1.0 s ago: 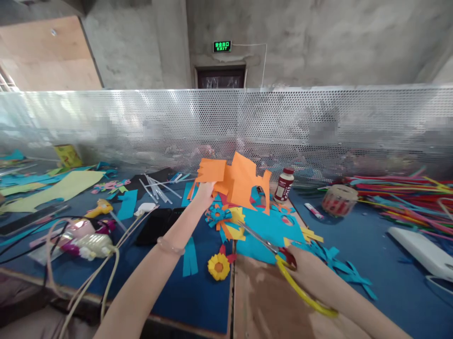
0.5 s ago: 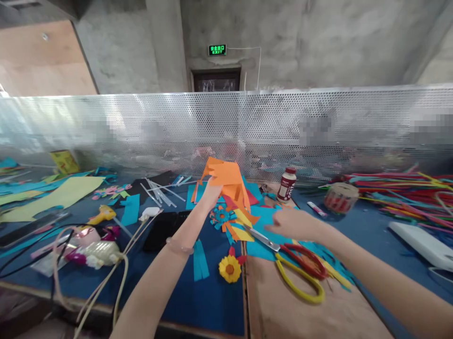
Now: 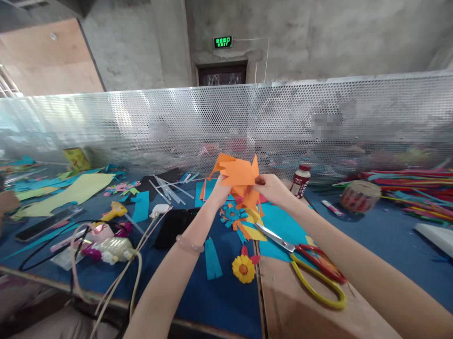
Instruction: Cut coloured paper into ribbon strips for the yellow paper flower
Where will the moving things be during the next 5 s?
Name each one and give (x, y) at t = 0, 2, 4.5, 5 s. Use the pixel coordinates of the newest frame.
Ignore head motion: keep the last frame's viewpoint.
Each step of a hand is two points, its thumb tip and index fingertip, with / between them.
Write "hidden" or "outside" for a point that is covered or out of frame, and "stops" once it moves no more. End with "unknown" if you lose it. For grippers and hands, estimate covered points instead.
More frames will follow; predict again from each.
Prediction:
orange paper sheet: (239, 176) (265, 189) (297, 209) (286, 216)
left hand: (240, 170)/(240, 165) (237, 186)/(237, 183) (233, 183)/(245, 186) (262, 216)/(265, 210)
right hand: (252, 186)/(251, 187) (275, 192)/(272, 190) (307, 214)/(307, 212) (296, 219)/(287, 210)

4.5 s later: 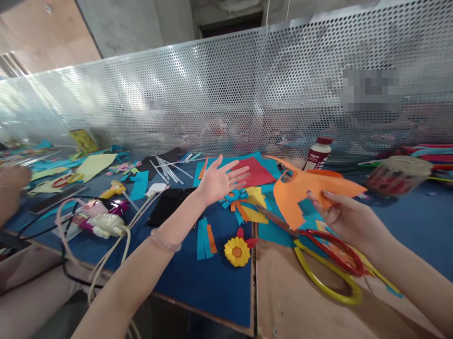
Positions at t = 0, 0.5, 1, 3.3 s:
orange paper sheet: (308, 188) (292, 197) (276, 198) (262, 200)
scissors with yellow and red handles: (299, 236) (299, 236) (299, 236) (301, 182)
left hand: (226, 156)/(243, 162) (260, 195)/(265, 190) (245, 182)/(247, 181) (311, 226)/(305, 237)
right hand: (320, 195)/(321, 192) (305, 200)/(294, 189) (301, 204)/(297, 198) (305, 212)/(310, 206)

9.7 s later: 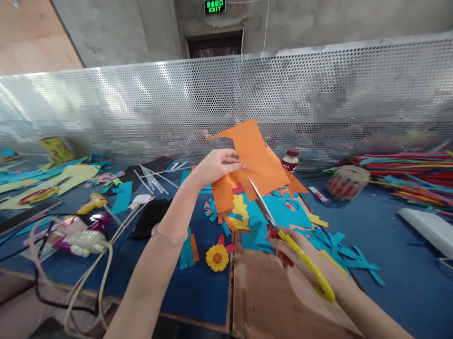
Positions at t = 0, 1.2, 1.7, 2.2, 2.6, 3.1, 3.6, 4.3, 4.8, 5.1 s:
orange paper sheet: (253, 160) (241, 161) (246, 154) (259, 159) (261, 159) (262, 158) (261, 156) (262, 158) stops
left hand: (246, 168)/(250, 158) (233, 164)/(235, 160) (238, 161)/(242, 153) (248, 165)/(252, 159) (249, 165)/(252, 160) (250, 165)/(254, 159) (250, 164)/(254, 157) (250, 166)/(255, 158) (250, 166)/(255, 160) (250, 167)/(250, 164)
right hand: (268, 240)/(274, 247) (272, 244)/(277, 259) unknown

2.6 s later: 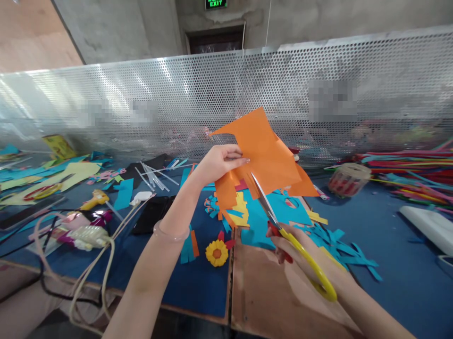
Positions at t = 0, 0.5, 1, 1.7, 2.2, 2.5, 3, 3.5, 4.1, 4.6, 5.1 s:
orange paper sheet: (261, 155) (262, 155) (261, 152) (262, 154) (262, 155) (262, 156) (261, 156) (261, 156) (261, 156) (255, 150) (235, 139)
left hand: (249, 162)/(252, 157) (250, 161)/(254, 155) (250, 160)/(254, 153) (250, 163)/(255, 155) (250, 163)/(255, 157) (250, 164)/(250, 161) (249, 164)/(254, 157) (249, 162)/(255, 156) (249, 163)/(254, 156) (243, 156)/(244, 153) (234, 139)/(232, 143)
right hand: (270, 236)/(272, 242) (269, 237)/(271, 241) (270, 238)/(271, 241) (271, 235)/(272, 241) (273, 237)/(277, 245) (272, 236)/(278, 247) (273, 234)/(279, 247) (273, 235)/(281, 248) (275, 235)/(283, 250) (271, 231)/(282, 244) (264, 231)/(273, 238)

